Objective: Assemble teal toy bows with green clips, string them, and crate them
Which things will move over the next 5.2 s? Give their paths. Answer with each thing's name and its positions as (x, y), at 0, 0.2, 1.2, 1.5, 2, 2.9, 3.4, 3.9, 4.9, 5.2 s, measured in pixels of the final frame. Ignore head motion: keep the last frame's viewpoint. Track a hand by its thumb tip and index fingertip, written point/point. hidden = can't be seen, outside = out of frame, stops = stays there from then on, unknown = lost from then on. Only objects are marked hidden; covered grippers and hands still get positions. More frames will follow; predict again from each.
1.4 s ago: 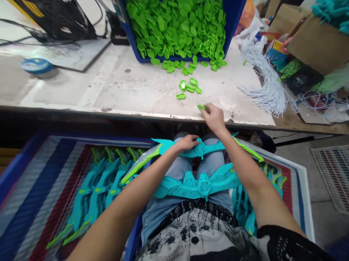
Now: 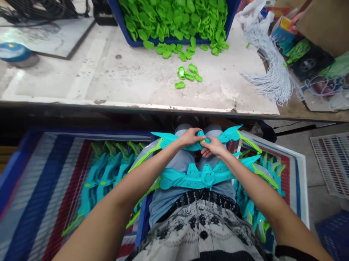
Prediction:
teal toy bow with green tips: (201, 139) (201, 141) (201, 142) (201, 140) (202, 139) (206, 131) (207, 131) (204, 131) (211, 139) (211, 139)
small green clip: (203, 141) (202, 142) (202, 141) (203, 141) hidden hidden hidden hidden (211, 136) (211, 136)
small green clip: (180, 85) (180, 85) (180, 85) (180, 85) (179, 85) (205, 137) hidden hidden hidden hidden
left hand: (204, 137)/(203, 133) (204, 137)/(204, 134) (204, 137)/(204, 134) (203, 136)/(203, 131) (198, 142)/(204, 134) (206, 133)/(202, 134) (206, 138)/(202, 131) (202, 138)/(203, 131) (225, 173)/(230, 163) (230, 163)/(229, 160)
right hand: (196, 142)/(200, 138) (196, 143)/(200, 141) (198, 143)/(200, 140) (200, 144)/(202, 144) (180, 85)/(177, 85) (206, 137)/(202, 136) (205, 136)/(209, 124) (202, 139)/(204, 128) (261, 94)/(267, 92) (259, 103)/(262, 100)

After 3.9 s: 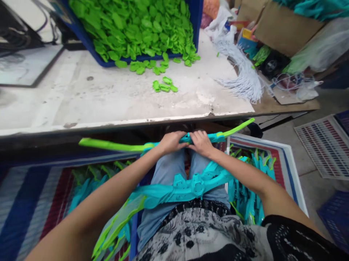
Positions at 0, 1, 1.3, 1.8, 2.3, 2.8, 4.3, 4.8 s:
teal toy bow with green tips: (187, 138) (193, 145) (193, 145) (193, 145) (193, 145) (193, 145) (193, 143) (190, 144)
white string: hidden hidden hidden (258, 126) (251, 128) (252, 128) (160, 161) (163, 153)
left hand: (186, 145)/(186, 138) (212, 176)/(217, 166) (216, 166)/(216, 163) (241, 154)/(241, 153) (244, 155)/(245, 155) (245, 154)/(242, 155) (100, 151)/(105, 153) (95, 132)/(102, 135)
right hand: (187, 147)/(188, 135) (237, 95)/(241, 93) (236, 104)/(238, 100) (257, 151)/(256, 150) (254, 153)/(252, 154) (248, 154)/(251, 148) (181, 147)/(172, 140) (181, 147)/(172, 141)

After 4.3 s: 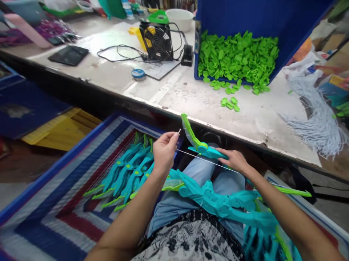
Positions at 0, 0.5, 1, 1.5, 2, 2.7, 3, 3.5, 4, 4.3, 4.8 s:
teal toy bow with green tips: (232, 161) (228, 160) (229, 160) (224, 159) (216, 164) (221, 167) (219, 166) (221, 167) (224, 168) (225, 169) (227, 169)
white string: (210, 161) (211, 156) (212, 157) (207, 170) (203, 172) (220, 179) (222, 175) (225, 181) (227, 188) (231, 193) (234, 197)
left hand: (182, 133)/(181, 135) (181, 120)/(182, 123) (182, 119)/(181, 119) (174, 133)/(174, 130) (173, 135)/(173, 134) (168, 128)/(167, 129) (166, 126)/(167, 127) (168, 127)/(166, 131) (173, 133)/(173, 133) (175, 135)/(175, 136) (176, 138)/(177, 141)
right hand: (220, 158)/(214, 148) (219, 158)/(214, 149) (219, 159)/(214, 150) (209, 150)/(207, 143) (174, 132)/(175, 134) (171, 135)/(171, 138) (170, 128)/(169, 129) (169, 129)/(165, 128) (173, 130)/(172, 134) (176, 132)/(175, 136) (179, 136)/(177, 140)

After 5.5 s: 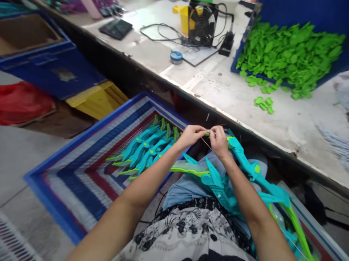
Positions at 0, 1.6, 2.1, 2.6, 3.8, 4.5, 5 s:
teal toy bow with green tips: (256, 172) (140, 159) (158, 159) (159, 157) hidden hidden hidden
teal toy bow with green tips: (224, 187) (224, 187) (224, 187) (220, 184) (245, 166) (244, 162) (244, 162)
small green clip: (257, 169) (141, 157) (159, 156) (160, 155) hidden hidden hidden
white string: (259, 203) (125, 148) (145, 164) hidden hidden hidden hidden
small green clip: (270, 110) (270, 110) (270, 110) (270, 110) (274, 113) (247, 161) (246, 164)
left hand: (208, 131)/(209, 133) (137, 160)/(133, 155) (162, 167)/(160, 163) (162, 160)/(162, 157) (244, 170)/(246, 155) (254, 153)/(247, 158) (251, 161)/(249, 159)
right hand: (213, 130)/(210, 133) (242, 120)/(244, 114) (233, 193)/(235, 184) (224, 204)/(224, 192) (276, 116)/(272, 115) (246, 161)/(246, 159) (244, 162)/(249, 160)

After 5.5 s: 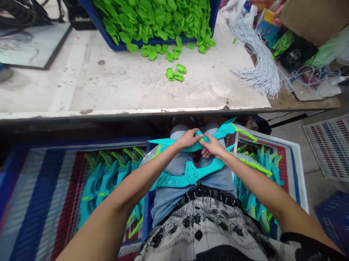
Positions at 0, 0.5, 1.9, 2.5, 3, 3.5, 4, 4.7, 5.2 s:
teal toy bow with green tips: (199, 139) (199, 140) (204, 131) (204, 131) (201, 133) (197, 132) (200, 139) stops
teal toy bow with green tips: (191, 174) (191, 174) (191, 174) (191, 174) (191, 174) (191, 174) (192, 172) (206, 167) (204, 166)
small green clip: (201, 140) (201, 140) hidden hidden hidden (197, 129) (201, 136) stops
small green clip: (170, 74) (170, 74) (207, 137) (204, 139) (201, 139) hidden hidden hidden hidden
small green clip: (178, 77) (178, 77) (178, 77) (178, 77) (178, 77) (178, 77) (184, 79) (213, 172) (205, 166)
left hand: (202, 134)/(201, 131) (202, 134)/(202, 131) (206, 131)/(203, 131) (209, 137)/(202, 131) (204, 137)/(198, 133) (196, 138)/(202, 132) (191, 170)/(192, 156) (205, 167)/(199, 168) (210, 167)/(200, 165)
right hand: (199, 140)/(202, 134) (201, 134)/(201, 133) (206, 137)/(208, 138) (201, 137)/(206, 138) (196, 138)/(200, 139) (199, 126)/(199, 131) (183, 78)/(186, 82) (215, 177)/(213, 171) (204, 171)/(206, 169)

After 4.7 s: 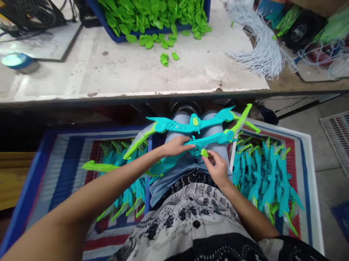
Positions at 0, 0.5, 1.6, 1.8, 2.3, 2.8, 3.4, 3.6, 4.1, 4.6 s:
small green clip: (204, 153) (198, 150) hidden hidden hidden hidden hidden hidden hidden hidden
small green clip: (175, 56) (175, 56) (175, 56) (174, 54) (199, 140) (197, 149) stops
left hand: (196, 146)/(191, 149) (200, 147)/(193, 147) (191, 157)/(197, 142) (192, 147)/(192, 138) (197, 142)/(199, 142) (200, 142)/(199, 145) (199, 148)/(198, 143) stops
right hand: (204, 156)/(204, 152) (196, 153)/(198, 152) (178, 60)/(180, 57) (177, 54)/(177, 56) (198, 138)/(201, 138) (194, 149)/(200, 145) (195, 153)/(202, 142) (194, 152)/(199, 143) stops

